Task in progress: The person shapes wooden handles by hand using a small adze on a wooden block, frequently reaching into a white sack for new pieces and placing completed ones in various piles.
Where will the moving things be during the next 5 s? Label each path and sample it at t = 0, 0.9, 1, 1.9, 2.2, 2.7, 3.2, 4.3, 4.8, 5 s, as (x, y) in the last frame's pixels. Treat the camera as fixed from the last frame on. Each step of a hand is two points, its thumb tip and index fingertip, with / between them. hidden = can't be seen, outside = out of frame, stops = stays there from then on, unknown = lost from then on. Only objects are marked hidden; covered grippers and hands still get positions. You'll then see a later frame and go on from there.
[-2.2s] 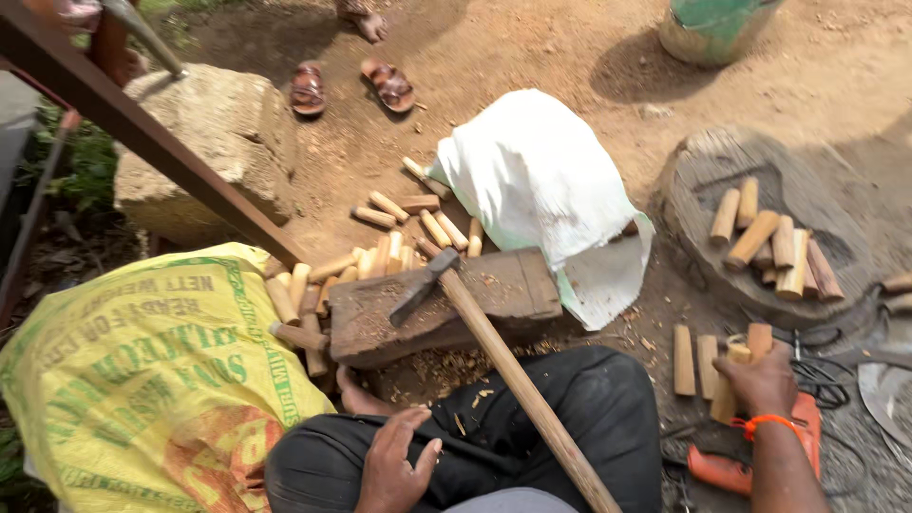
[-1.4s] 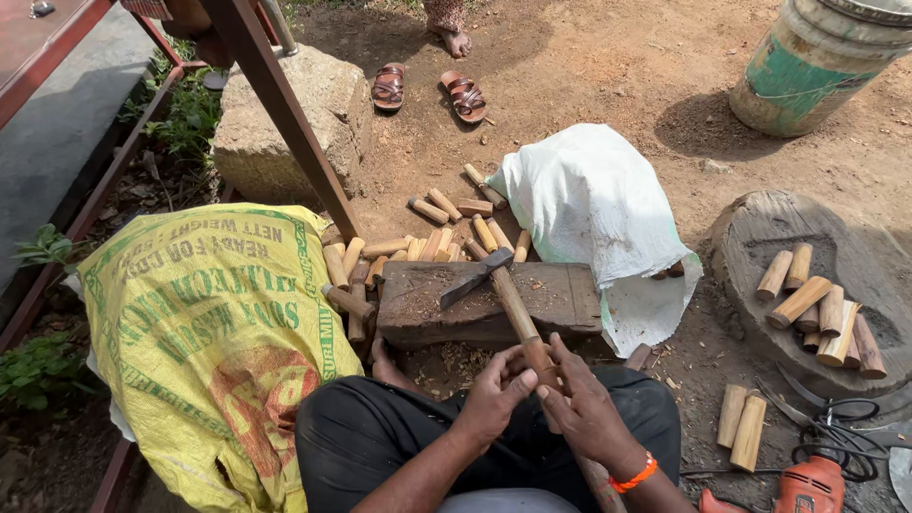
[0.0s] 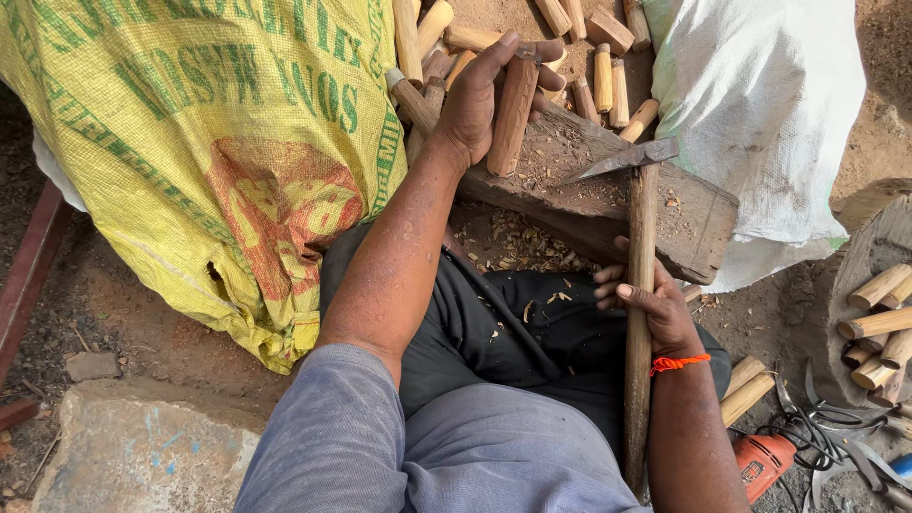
small adze with wooden shaft: (641, 264) (654, 268) (654, 269) (652, 262) (652, 260) (646, 245) (590, 229) (664, 222) (665, 226) (572, 228)
reddish-brown wooden handle piece: (512, 114) (528, 106) (512, 91) (514, 104) (517, 108) (522, 123) (529, 115) stops
left hand: (507, 46)/(553, 50) (525, 101)/(526, 54) (529, 79)/(539, 47) (513, 50)/(540, 51) (516, 44)/(544, 58) (533, 75)/(547, 94) (544, 71)/(554, 88) (532, 67)/(546, 85) (532, 73)/(544, 91) (531, 66)/(543, 84)
right hand: (620, 289)/(619, 241) (628, 299)/(684, 235) (623, 295)/(683, 236) (624, 279)/(688, 203) (625, 280)/(690, 206) (618, 279)/(661, 190) (576, 266)/(594, 177) (625, 264)/(701, 174) (618, 267)/(701, 183) (562, 258)/(579, 176)

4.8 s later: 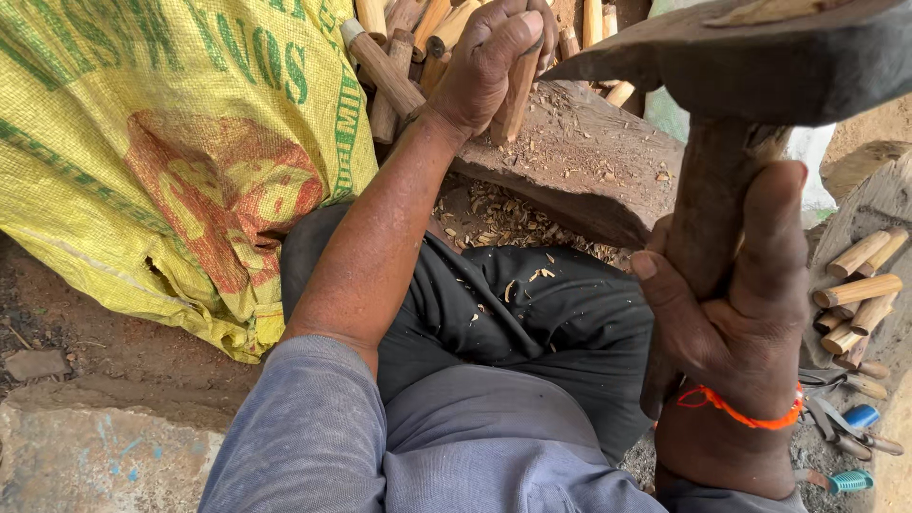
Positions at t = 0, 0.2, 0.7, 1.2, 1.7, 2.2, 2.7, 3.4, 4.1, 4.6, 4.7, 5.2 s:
small adze with wooden shaft: (704, 242) (582, 227) (596, 226) (579, 228) (603, 227) (618, 228) (652, 231) (613, 233) (655, 226) (656, 235) (654, 244) (597, 230)
left hand: (528, 33)/(540, 53) (528, 23)/(540, 45) (526, 25)/(542, 45) (514, 15)/(531, 37) (523, 18)/(535, 39) (537, 23)/(537, 19) (545, 19)/(547, 17) (552, 33)/(549, 45) (538, 26)/(549, 13) (529, 21)/(540, 12) (533, 24)/(542, 22) (523, 17)/(533, 39)
right hand: (624, 266)/(728, 177) (558, 247)/(580, 158) (573, 239)/(615, 142) (561, 243)/(594, 151) (575, 243)/(623, 146) (591, 244)/(645, 149) (606, 249)/(685, 157) (598, 250)/(650, 160) (612, 244)/(678, 151) (606, 255)/(669, 167) (609, 258)/(674, 171) (573, 253)/(615, 159)

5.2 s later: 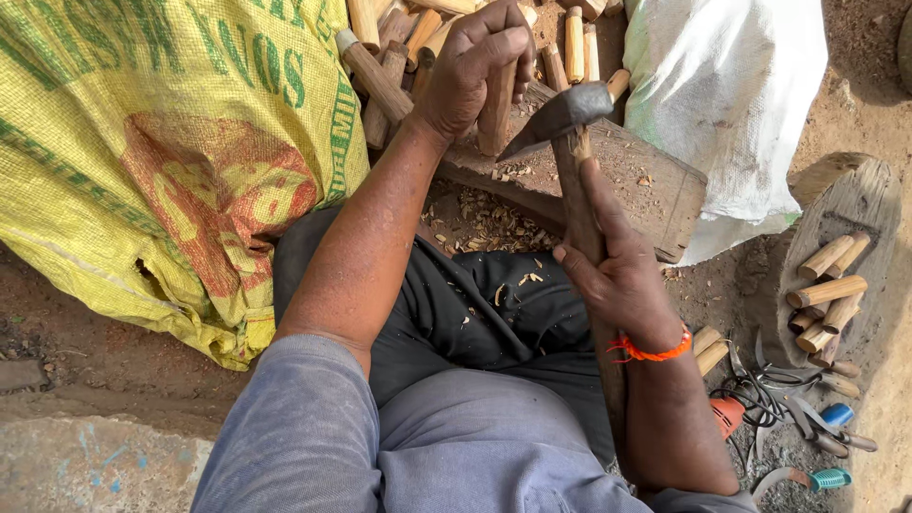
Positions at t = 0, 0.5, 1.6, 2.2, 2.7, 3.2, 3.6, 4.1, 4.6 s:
small adze with wooden shaft: (584, 235) (576, 238) (671, 240) (672, 255) (621, 242) (606, 232) (678, 243) (658, 234) (701, 245)
reddish-brown wooden handle piece: (497, 100) (504, 104) (493, 108) (493, 115) (494, 107) (498, 109) (509, 119) (507, 106) (510, 106)
left hand: (513, 36)/(521, 56) (522, 50)/(527, 62) (510, 64)/(518, 77) (507, 59)/(515, 74) (508, 49)/(514, 65) (515, 60)/(523, 67) (532, 68)/(533, 69) (542, 55)/(534, 65) (527, 60)/(537, 71)
right hand: (562, 257)/(599, 168) (556, 245)/(595, 163) (603, 266)/(668, 162) (613, 271)/(703, 184) (583, 260)/(642, 172) (580, 251)/(640, 157) (625, 258)/(712, 168) (604, 246)/(671, 156) (634, 261)/(738, 173)

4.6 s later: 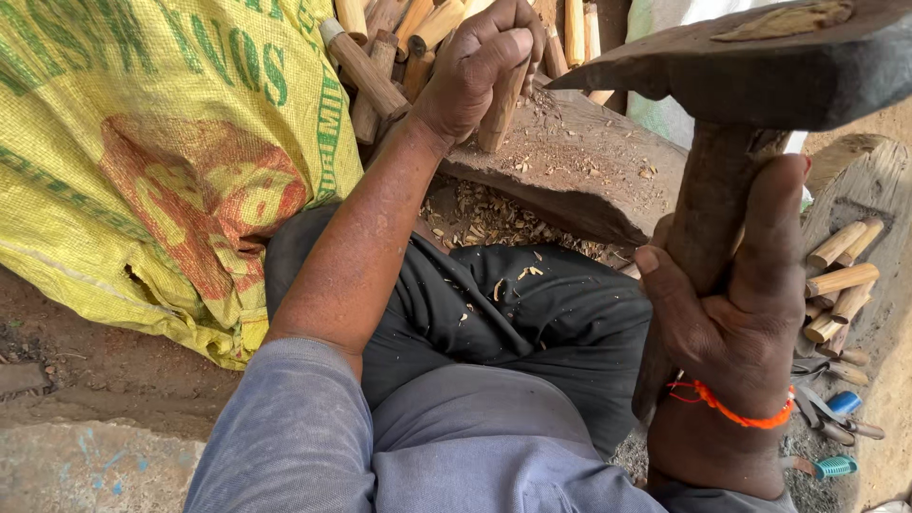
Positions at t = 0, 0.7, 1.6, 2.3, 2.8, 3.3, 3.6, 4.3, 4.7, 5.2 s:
small adze with wooden shaft: (701, 242) (574, 225) (629, 234) (599, 238) (602, 233) (589, 233) (718, 234) (573, 228) (596, 231) (581, 226)
left hand: (520, 51)/(531, 62) (526, 40)/(527, 51) (524, 41)/(536, 44) (529, 46)/(534, 55) (527, 54)/(529, 66) (526, 53)/(530, 66) (530, 50)/(528, 56) (526, 44)/(525, 56) (516, 51)/(521, 61) (515, 44)/(522, 54)
right hand: (633, 258)/(739, 166) (557, 245)/(580, 158) (595, 250)/(652, 160) (582, 248)/(632, 155) (590, 246)/(645, 151) (583, 245)/(621, 149) (630, 262)/(747, 159) (560, 243)/(576, 149) (588, 243)/(631, 144) (563, 234)/(595, 133)

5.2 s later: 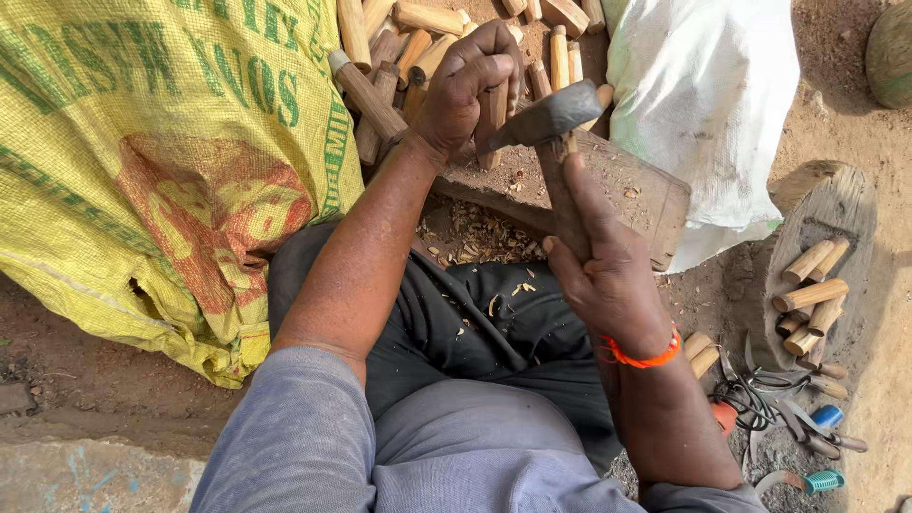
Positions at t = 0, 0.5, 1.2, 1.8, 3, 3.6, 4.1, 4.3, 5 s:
small adze with wooden shaft: (571, 231) (566, 236) (678, 231) (609, 234) (578, 244) (577, 243) (563, 243) (651, 255) (559, 244)
left hand: (507, 68)/(514, 77) (511, 70)/(517, 77) (493, 57)/(510, 82) (497, 62)/(508, 82) (485, 39)/(495, 50) (500, 57)/(504, 74) (513, 63)/(518, 75) (510, 65)/(515, 78) (518, 62)/(519, 78)
right hand: (554, 240)/(583, 145) (553, 247)/(579, 161) (619, 253)/(708, 158) (581, 246)/(628, 156) (560, 258)/(593, 182) (556, 261)/(589, 177) (545, 260)/(570, 173) (597, 277)/(679, 190) (543, 261)/(559, 176)

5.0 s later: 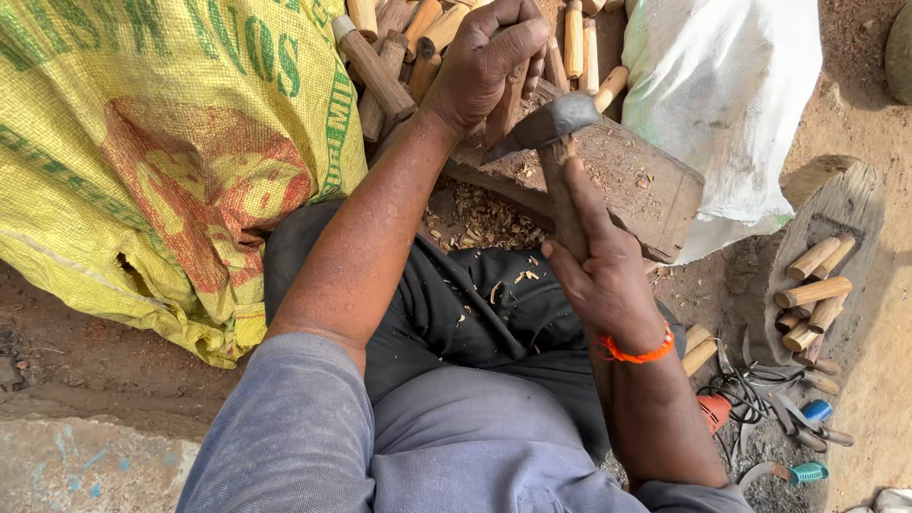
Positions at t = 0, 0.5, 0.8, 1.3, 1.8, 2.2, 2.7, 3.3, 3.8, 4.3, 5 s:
small adze with wooden shaft: (571, 231) (574, 233) (633, 243) (591, 234) (565, 232) (579, 226) (620, 234) (660, 245) (671, 252) (602, 235) (625, 230)
reddish-brown wooden handle piece: (507, 100) (504, 103) (501, 99) (511, 98) (507, 106) (512, 96) (496, 93) (501, 97) (496, 103) (488, 100) (490, 97)
left hand: (538, 33)/(537, 52) (541, 37)/(539, 45) (548, 37)/(539, 31) (546, 43)/(543, 28) (544, 41)/(531, 26) (546, 39)/(532, 24) (511, 13)/(524, 31) (526, 25)/(531, 31) (513, 40)/(521, 50) (504, 36)/(516, 54) (508, 31)/(517, 45)
right hand: (553, 248)/(577, 159) (552, 248)/(585, 159) (589, 255)/(663, 171) (566, 249)/(617, 163) (557, 241)/(594, 155) (571, 243)/(614, 158) (592, 245)/(648, 157) (591, 249)/(652, 157) (603, 264)/(692, 172) (573, 247)/(620, 155) (585, 251)/(652, 159)

